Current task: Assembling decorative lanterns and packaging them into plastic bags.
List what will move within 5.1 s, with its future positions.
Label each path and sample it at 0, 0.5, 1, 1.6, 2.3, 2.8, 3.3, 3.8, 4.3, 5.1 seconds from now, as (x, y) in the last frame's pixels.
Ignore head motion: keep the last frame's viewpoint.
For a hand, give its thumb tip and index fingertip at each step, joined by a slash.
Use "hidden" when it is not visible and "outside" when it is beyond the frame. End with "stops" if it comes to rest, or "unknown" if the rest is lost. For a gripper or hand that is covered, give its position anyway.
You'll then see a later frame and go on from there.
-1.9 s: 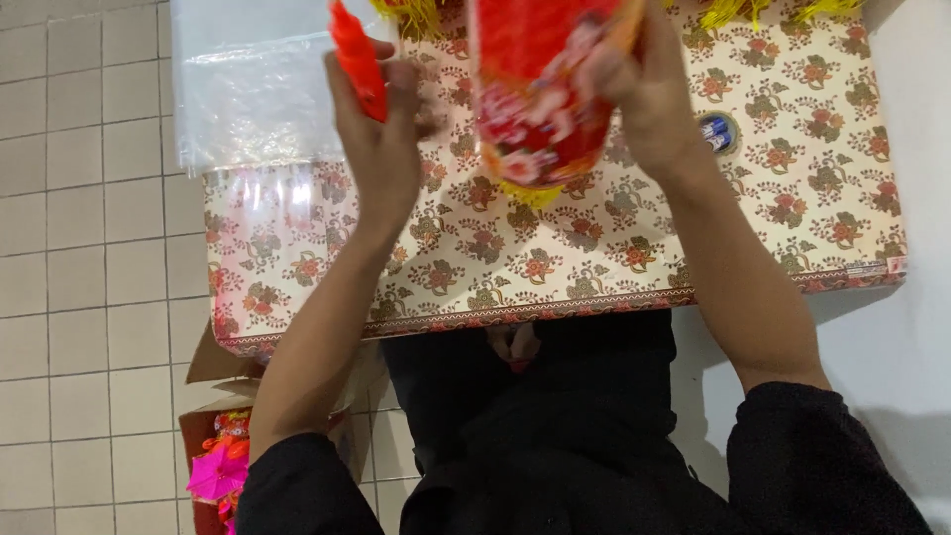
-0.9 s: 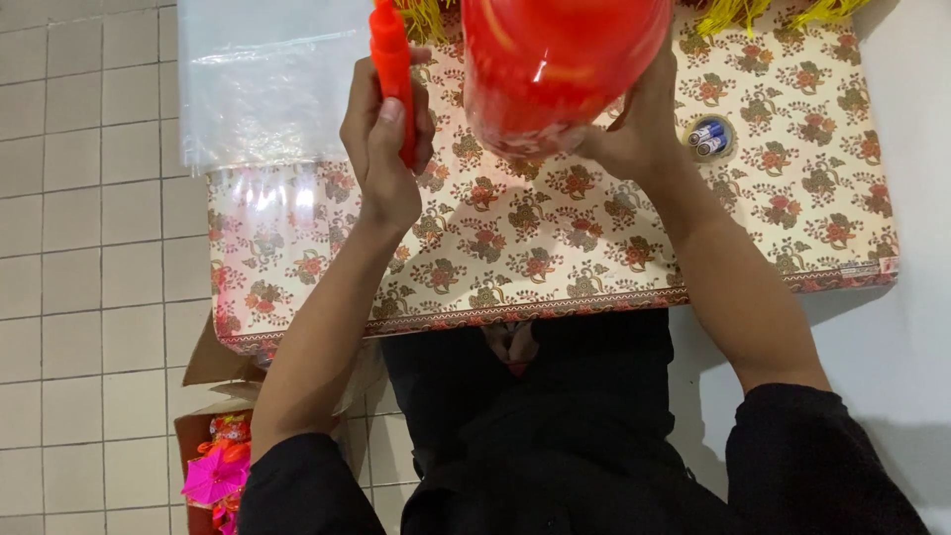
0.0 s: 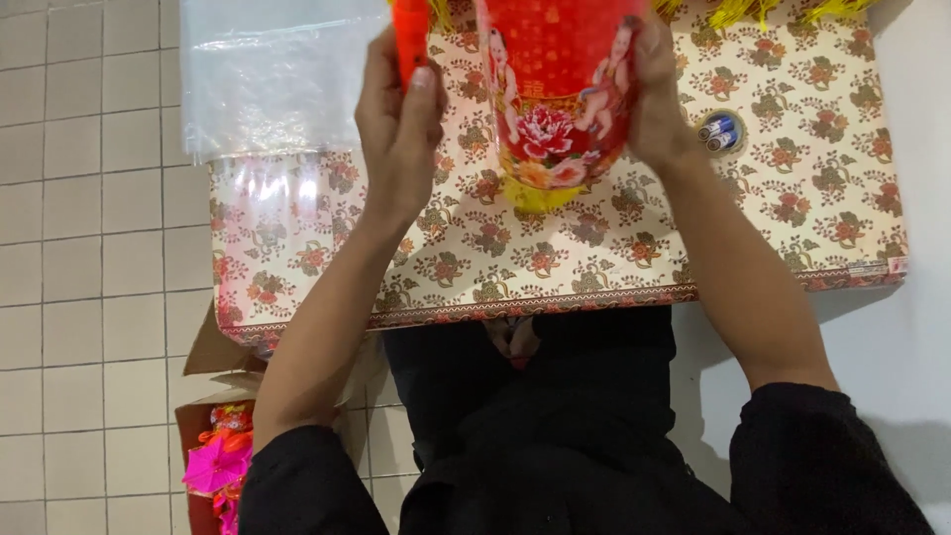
red decorated lantern: (562, 86) (676, 53) (751, 31) (781, 33) stops
orange-red lantern handle stick: (410, 37) (429, 70) (460, 87) (467, 69) (499, 119) (540, 119) (525, 118) (526, 133) (531, 127) (533, 108)
crumpled white tissue: hidden (541, 94) (541, 94) (541, 94) (558, 70) (517, 103) (523, 87) (538, 108) (538, 94) (535, 83)
left hand: (420, 67)/(421, 27) (420, 88)/(424, 70) (450, 98)/(460, 69) (443, 87)/(457, 56) (494, 135)/(497, 87) (506, 131)/(514, 119) (502, 128)/(502, 106) (515, 141)/(521, 112) (516, 128)/(517, 87) (507, 109)/(502, 88)

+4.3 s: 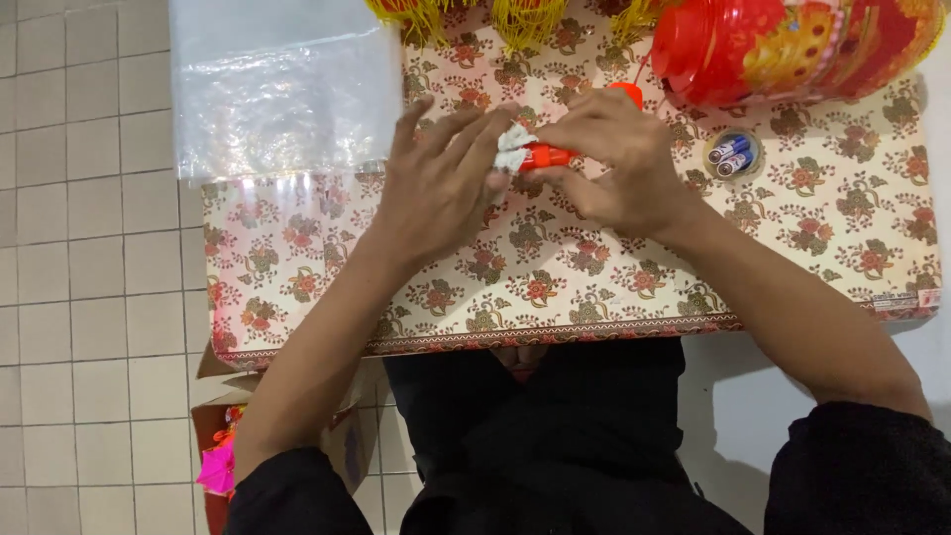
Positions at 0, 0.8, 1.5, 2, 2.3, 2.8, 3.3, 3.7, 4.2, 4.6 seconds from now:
orange-red lantern handle stick: (523, 156) (525, 137) (522, 130) (542, 81) (511, 113) (495, 125) (495, 133) (501, 130) (493, 129) (493, 126)
crumpled white tissue: (513, 149) (509, 138) (493, 138) (414, 87) (495, 148) (444, 130) (479, 149) (450, 136) (466, 136) (461, 126)
left hand: (506, 158)/(507, 114) (496, 138)/(490, 117) (485, 136)/(482, 109) (429, 113)/(436, 109) (487, 154)/(505, 151) (474, 141)/(476, 124) (475, 138)/(438, 66) (476, 145)/(458, 111) (469, 148)/(467, 143) (448, 128)/(450, 132)
right hand: (536, 161)/(532, 140) (548, 142)/(544, 116) (549, 139)/(551, 111) (595, 87)/(584, 71) (550, 145)/(556, 118) (533, 168)/(541, 147) (550, 163)/(526, 145) (551, 141)/(533, 165) (536, 161)/(521, 137) (535, 164)/(533, 132)

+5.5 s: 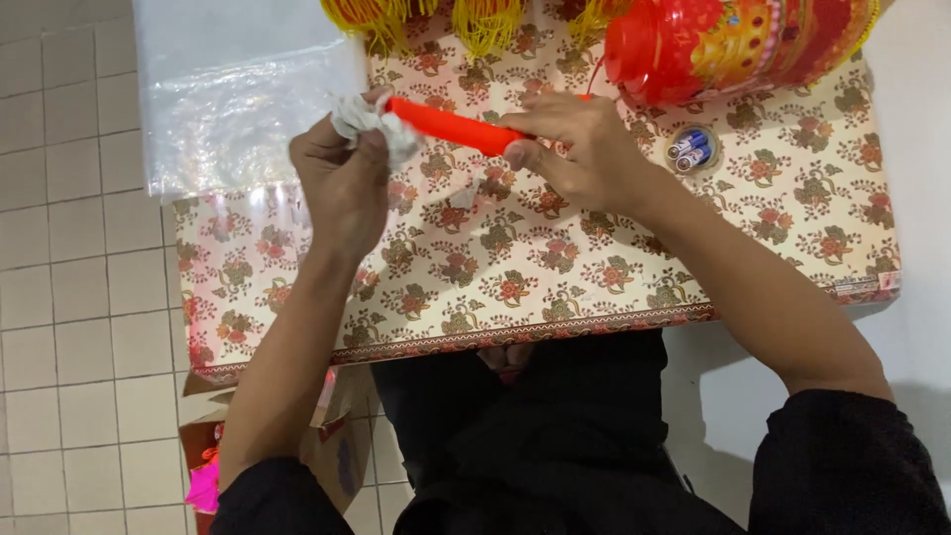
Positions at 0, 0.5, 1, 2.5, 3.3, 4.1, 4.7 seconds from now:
orange-red lantern handle stick: (461, 129) (470, 106) (489, 163) (473, 188) (500, 86) (470, 127) (473, 155)
crumpled white tissue: (373, 126) (372, 111) (478, 167) (460, 157) (458, 154) (404, 116) (452, 135)
left hand: (385, 127)/(392, 110) (406, 120)/(367, 92) (473, 164)/(476, 151) (464, 160)/(466, 163) (445, 169)/(456, 157) (392, 128)/(394, 66) (442, 145)/(445, 137)
right hand: (508, 148)/(490, 130) (505, 140)/(510, 101) (484, 177)/(513, 159) (490, 187)/(493, 182) (565, 103)/(584, 88) (508, 139)/(531, 109) (502, 173)/(521, 152)

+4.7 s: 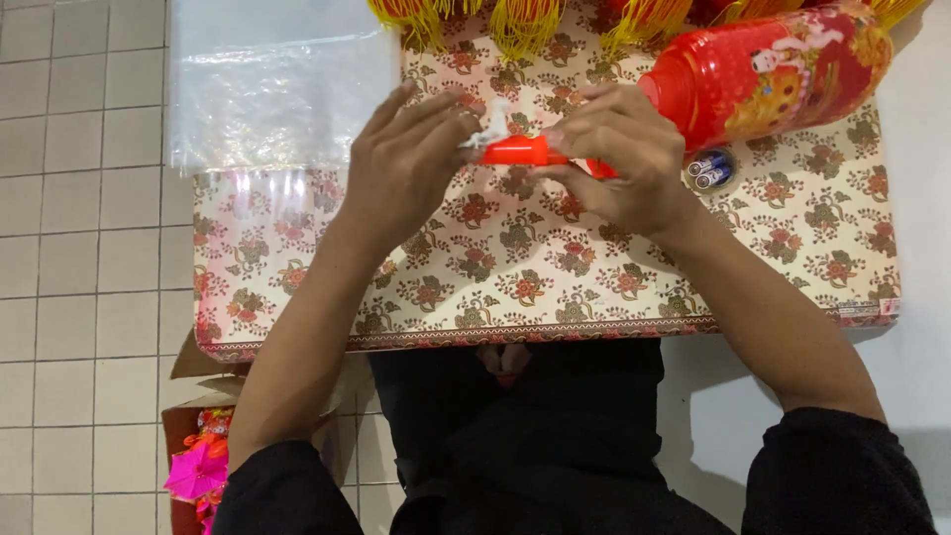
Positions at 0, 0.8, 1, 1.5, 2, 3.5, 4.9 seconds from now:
orange-red lantern handle stick: (505, 152) (439, 176) stops
crumpled white tissue: (486, 131) (488, 116) (520, 128) (555, 116) (674, 66) (551, 167) (579, 142)
left hand: (475, 139)/(479, 132) (502, 139)/(501, 138) (513, 147)/(536, 159) (541, 124)/(551, 123) (584, 158)/(592, 81) (550, 218)/(547, 168) (542, 145)/(564, 144)
right hand: (531, 171)/(552, 152) (510, 171)/(508, 113) (525, 146)/(520, 123) (558, 124)/(549, 91) (654, 61)/(666, 48) (548, 185)/(566, 184) (579, 154)/(588, 157)

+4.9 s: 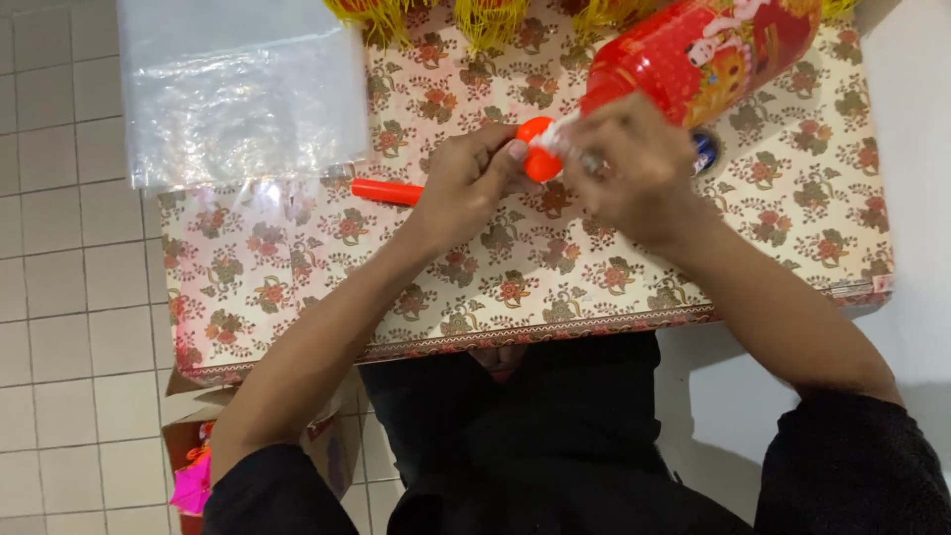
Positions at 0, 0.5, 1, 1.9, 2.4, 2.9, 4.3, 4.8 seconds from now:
red decorated lantern: (706, 56) (706, 56) (706, 56) (706, 56) (706, 56) (706, 56) (699, 25) (673, 61)
orange-red lantern handle stick: (409, 195) (409, 195) (409, 195) (409, 195) (409, 195) (409, 195) (491, 176) (596, 256)
crumpled white tissue: (556, 138) (550, 162) (566, 156) (555, 148) (571, 136) (538, 162) (544, 227) (544, 227)
left hand: (517, 146)/(540, 142) (513, 143)/(536, 135) (515, 139)/(539, 133) (542, 174)/(537, 113) (546, 176)/(561, 116) (523, 146)/(498, 63) (522, 186)/(508, 61) (596, 252)/(582, 169)
right hand: (557, 151)/(567, 154) (560, 156)/(575, 170) (561, 163)/(575, 170) (566, 151)/(566, 158) (568, 146)/(576, 150) (546, 158)/(555, 158) (609, 106)/outside (633, 149)/(827, 25)

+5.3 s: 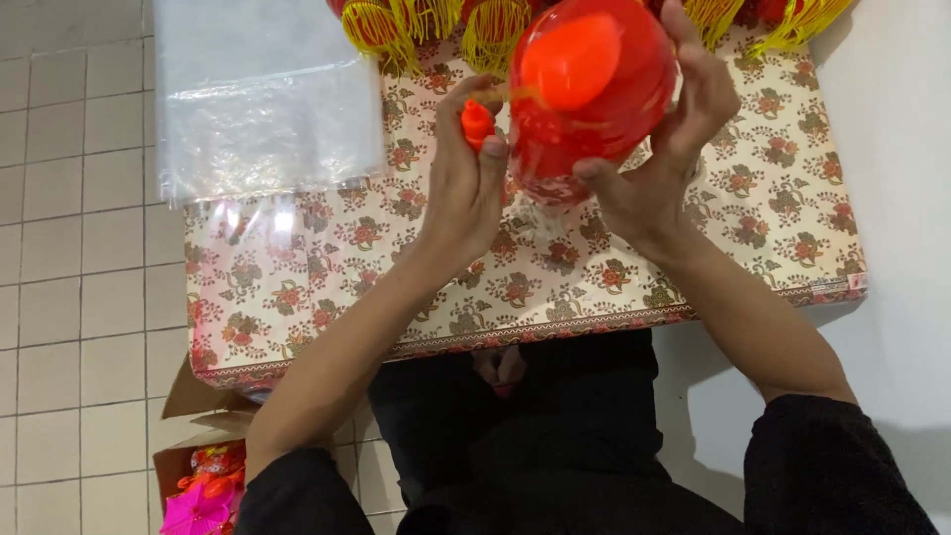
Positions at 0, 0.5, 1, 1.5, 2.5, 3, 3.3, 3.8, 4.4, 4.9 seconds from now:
red decorated lantern: (590, 97) (572, 96) (558, 84) (566, 78) (590, 79) (623, 91) (608, 82) (596, 79) (580, 88) (574, 84)
orange-red lantern handle stick: (477, 126) (495, 139) (503, 168) (529, 189) (569, 164) (589, 189) (594, 194) (594, 180) (571, 172) (567, 167)
clear plastic bag: (267, 101) (267, 101) (267, 101) (267, 101) (267, 101) (267, 101) (267, 101) (267, 101) (267, 106) (227, 82)
left hand: (491, 135)/(489, 85) (514, 141)/(496, 125) (485, 147)/(444, 83) (507, 187)/(493, 119) (532, 166)/(516, 110) (564, 196)/(494, 86) (553, 183)/(496, 67) (477, 117)/(479, 63) (270, 160)/(278, 154) (252, 120)/(245, 149)
right hand: (578, 164)/(689, 53) (578, 145)/(612, 102) (505, 162)/(528, 144) (495, 199)/(530, 163) (526, 189)/(644, 48) (537, 193)/(693, 129) (521, 162)/(667, 107) (527, 152)/(630, 69) (528, 175)/(561, 68) (556, 149)/(570, 65)

